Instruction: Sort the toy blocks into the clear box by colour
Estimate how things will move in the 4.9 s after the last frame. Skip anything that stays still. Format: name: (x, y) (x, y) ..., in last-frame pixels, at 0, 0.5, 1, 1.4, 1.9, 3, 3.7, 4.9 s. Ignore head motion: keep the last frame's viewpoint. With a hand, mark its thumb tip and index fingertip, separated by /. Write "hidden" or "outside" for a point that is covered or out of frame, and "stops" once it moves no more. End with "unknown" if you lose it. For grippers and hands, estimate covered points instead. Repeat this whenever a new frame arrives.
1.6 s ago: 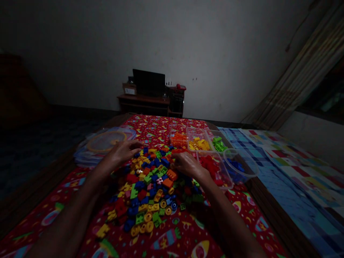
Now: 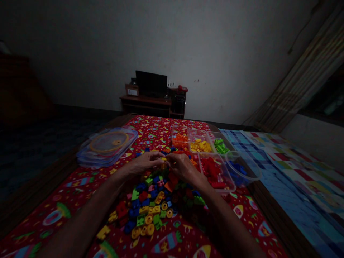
yellow toy block: (164, 159) (200, 145) hidden hidden hidden hidden hidden hidden
yellow toy block: hidden hidden (165, 156) (194, 143) hidden hidden hidden hidden
left hand: (165, 163)/(165, 161) (147, 146)/(145, 142) (166, 155)/(166, 151) (151, 155)/(154, 152) (152, 153)/(151, 154) (143, 158)/(146, 153) (164, 155)/(166, 149) (160, 158)/(163, 152)
right hand: (167, 164)/(163, 162) (199, 144)/(199, 141) (168, 161)/(165, 159) (194, 144)/(192, 145) (183, 148)/(179, 145) (202, 141)/(201, 138) (166, 162)/(162, 157) (182, 154)/(178, 151)

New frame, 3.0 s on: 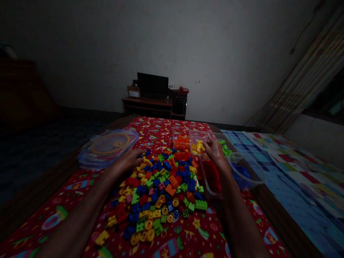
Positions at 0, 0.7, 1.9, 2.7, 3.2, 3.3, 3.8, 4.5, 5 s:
blue toy block: hidden hidden hidden hidden (174, 158) (175, 154) (172, 158) (247, 149) hidden
left hand: (144, 159)/(147, 155) (165, 157)/(167, 151) (161, 160)/(164, 154) (156, 170)/(162, 166) (163, 166)/(164, 169) (164, 168)/(166, 167) (169, 161)/(168, 163) (155, 166)/(155, 163) (161, 169)/(162, 166)
right hand: (204, 143)/(203, 140) (167, 165)/(163, 159) (183, 156)/(179, 153) (169, 172)/(165, 167) (177, 153)/(177, 159) (176, 154)/(177, 159) (174, 163)/(170, 155) (245, 149)/(245, 149) (214, 149)/(209, 150)

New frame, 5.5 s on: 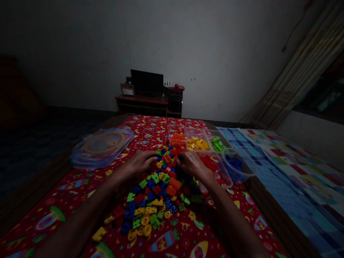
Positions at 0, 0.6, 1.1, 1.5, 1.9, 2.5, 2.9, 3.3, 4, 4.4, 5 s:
blue toy block: (176, 158) (195, 143) hidden hidden hidden hidden hidden hidden hidden hidden hidden
small orange toy block: hidden hidden hidden hidden hidden hidden hidden hidden (156, 152) (169, 144) hidden
left hand: (157, 158)/(159, 159) (162, 159)/(161, 161) (152, 164)/(154, 159) (152, 161)/(153, 157) (157, 160)/(160, 160) (159, 161)/(161, 161) (158, 161)/(159, 159) (159, 156)/(159, 147) (157, 156)/(156, 158) (156, 156)/(155, 157) (159, 161)/(163, 156)
right hand: (179, 162)/(179, 161) (194, 148)/(192, 142) (236, 149)/(236, 147) (179, 156)/(174, 151) (170, 166)/(167, 165) (184, 136)/(181, 134) (180, 142)/(174, 142) (161, 162)/(156, 162) (161, 156)/(162, 157) (169, 146)/(168, 143) (179, 150)/(174, 148)

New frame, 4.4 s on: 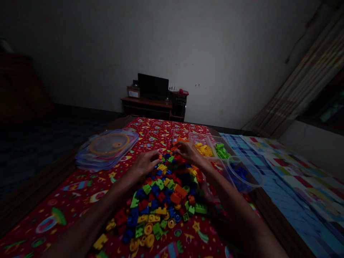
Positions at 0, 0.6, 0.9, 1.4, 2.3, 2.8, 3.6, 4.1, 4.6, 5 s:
orange toy block: hidden hidden hidden hidden hidden hidden hidden hidden (179, 163) (186, 139)
left hand: (162, 160)/(160, 161) (163, 166)/(167, 161) (165, 166)/(167, 164) (165, 166)/(167, 166) (164, 166)/(167, 167) (164, 167)/(168, 167) (165, 166)/(169, 166) (167, 168)/(172, 166) (165, 168)/(169, 165) (165, 170)/(170, 168)
right hand: (175, 151)/(174, 148) (184, 155)/(179, 153) (176, 159)/(173, 159) (184, 149)/(180, 151) (185, 140)/(185, 144) (186, 143)/(184, 146) (188, 168)/(183, 164) (180, 170)/(181, 169) (184, 160)/(180, 160) (190, 136)/(188, 138)

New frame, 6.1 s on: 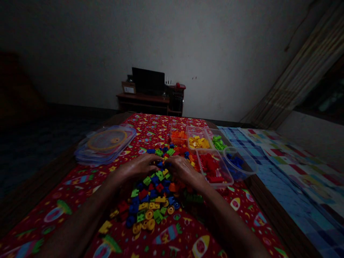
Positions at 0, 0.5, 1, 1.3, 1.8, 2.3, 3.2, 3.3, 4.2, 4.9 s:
blue toy block: hidden (168, 161) (210, 139) (241, 148) hidden hidden hidden hidden hidden hidden
blue toy block: hidden hidden hidden hidden hidden hidden (152, 151) (152, 151) (204, 139) hidden
pile of mixed toy blocks: (153, 193) (153, 193) (153, 193) (153, 193) (153, 193) (153, 193) (153, 193) (153, 193) (153, 193) (161, 184)
left hand: (157, 168)/(165, 163) (165, 161)/(165, 161) (157, 158)/(157, 158) (147, 168)/(152, 163) (156, 160)/(158, 157) (153, 153)/(153, 149) (154, 154)/(154, 151) (153, 154)/(153, 152) (165, 153)/(164, 152) (138, 219)/(136, 182)
right hand: (170, 169)/(165, 167) (171, 164)/(166, 157) (209, 142)/(204, 140) (239, 151)/(236, 150) (189, 157)/(183, 157) (181, 160)/(178, 160) (235, 150)/(235, 150) (239, 149)/(238, 148) (206, 144)/(203, 140) (224, 140)/(220, 140)

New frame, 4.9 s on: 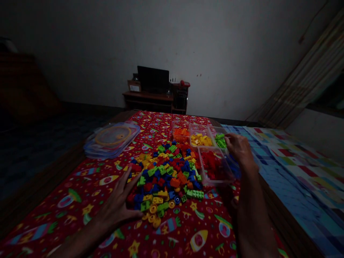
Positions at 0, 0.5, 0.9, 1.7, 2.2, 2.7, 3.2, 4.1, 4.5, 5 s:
left hand: (140, 210)/(138, 176) (162, 177)/(160, 157) (177, 157)/(175, 143) (163, 151)/(166, 148) (165, 157)/(169, 153) (165, 149)/(166, 148) (166, 151)/(167, 143) (164, 151)/(164, 148) (158, 159)/(163, 156) (169, 164)/(173, 158)
right hand: (226, 138)/(222, 137) (181, 158)/(179, 156) (186, 160)/(179, 154) (185, 158)/(178, 155) (183, 152)/(181, 153) (212, 146)/(211, 145) (183, 161)/(183, 163) (197, 147)/(196, 143) (198, 149)/(197, 148) (175, 165)/(175, 163)

